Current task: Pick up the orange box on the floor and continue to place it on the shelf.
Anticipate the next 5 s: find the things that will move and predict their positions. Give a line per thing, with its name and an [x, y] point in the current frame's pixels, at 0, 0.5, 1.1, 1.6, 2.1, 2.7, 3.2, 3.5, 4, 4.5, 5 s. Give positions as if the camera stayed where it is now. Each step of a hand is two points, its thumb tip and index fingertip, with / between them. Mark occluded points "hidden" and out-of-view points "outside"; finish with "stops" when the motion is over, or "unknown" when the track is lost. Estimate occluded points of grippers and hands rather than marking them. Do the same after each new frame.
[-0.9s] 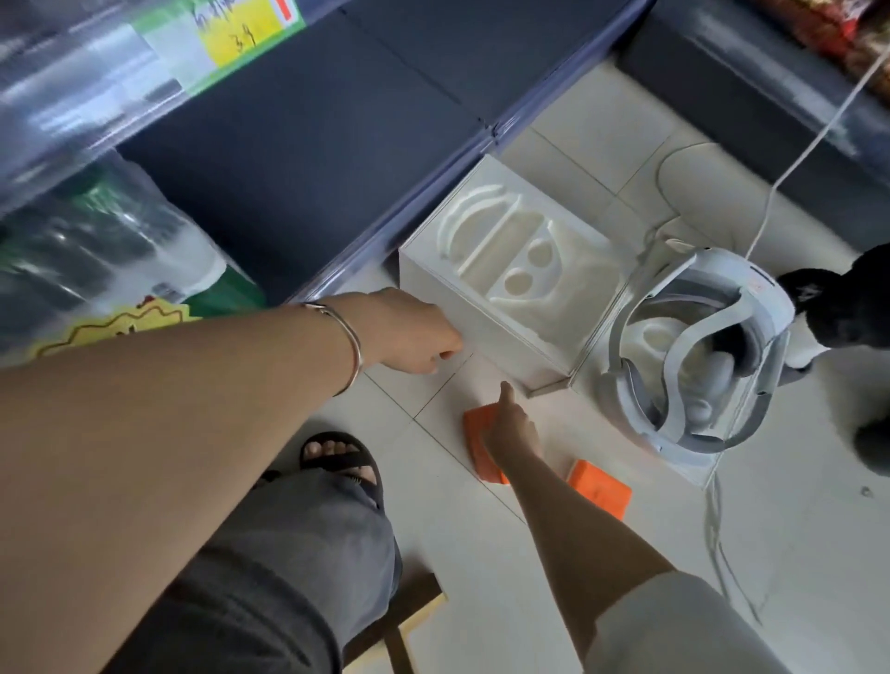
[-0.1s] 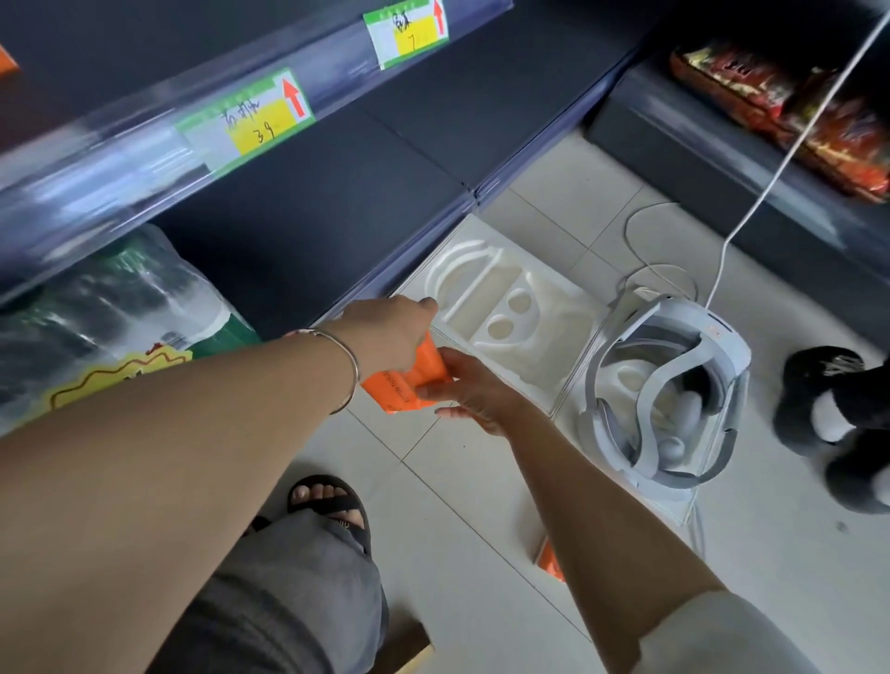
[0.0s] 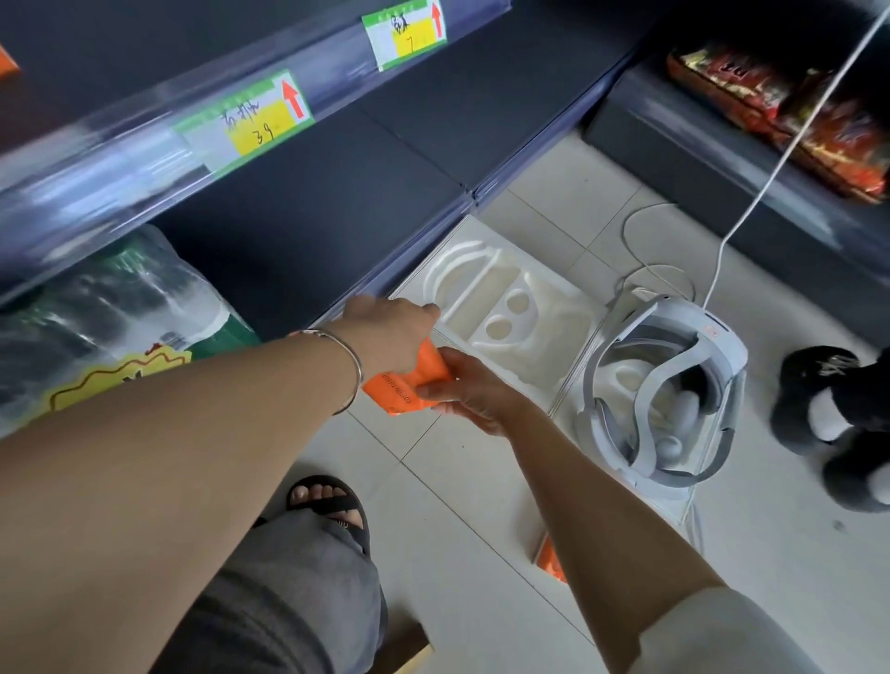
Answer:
orange tissue box: [407, 381] [481, 394] [526, 441] [468, 412] [467, 387] [416, 230] hidden hidden hidden hidden hidden
orange tissue box: [551, 559] [551, 559] [581, 533] [520, 481] [462, 445] [485, 328] hidden outside outside outside outside
left hand: [408, 354]/[418, 329] [461, 368]/[477, 341] [514, 432]/[529, 397] [460, 414]/[466, 380] [450, 384]/[457, 346] [370, 220]/[365, 140] unknown
right hand: [417, 396]/[414, 366] [479, 415]/[474, 391] [547, 511]/[577, 511] [519, 481]/[549, 483] [463, 436]/[481, 427] [465, 299]/[480, 277] [94, 93]/outside outside outside outside outside

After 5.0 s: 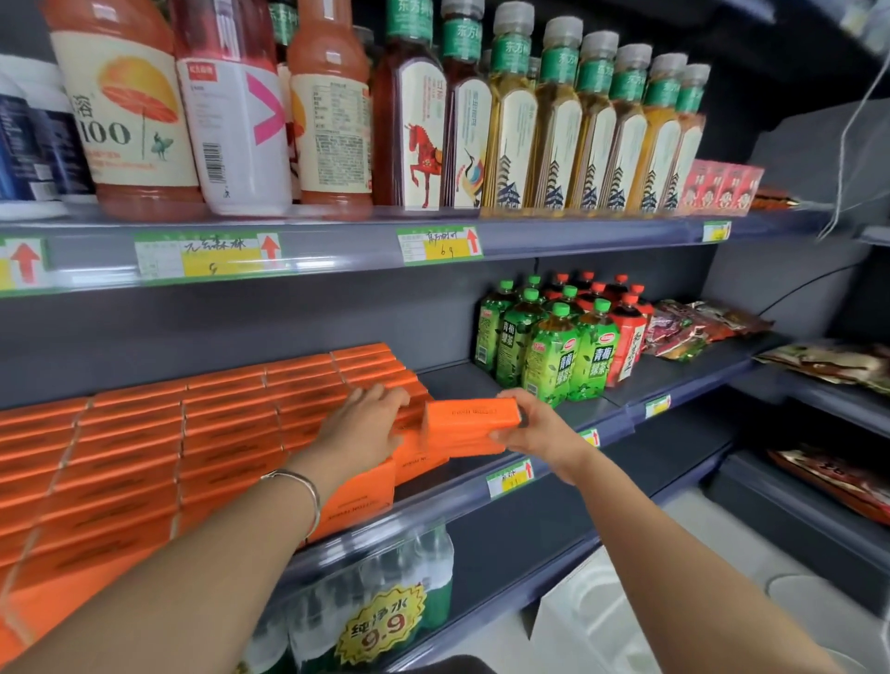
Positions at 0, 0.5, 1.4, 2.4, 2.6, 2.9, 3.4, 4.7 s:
orange tissue box: [470, 425] [442, 456] [432, 456] stops
left hand: [399, 433]/[408, 393] [403, 468]/[412, 415] [414, 461]/[411, 410] [275, 512]/[263, 450] [275, 507]/[262, 447] [280, 503]/[268, 446] [208, 494]/[199, 457] outside
right hand: [492, 441]/[491, 411] [462, 457]/[457, 427] [442, 455]/[442, 424] [288, 466]/[301, 428] [284, 468]/[300, 433] [291, 463]/[308, 432] [238, 474]/[255, 438] outside

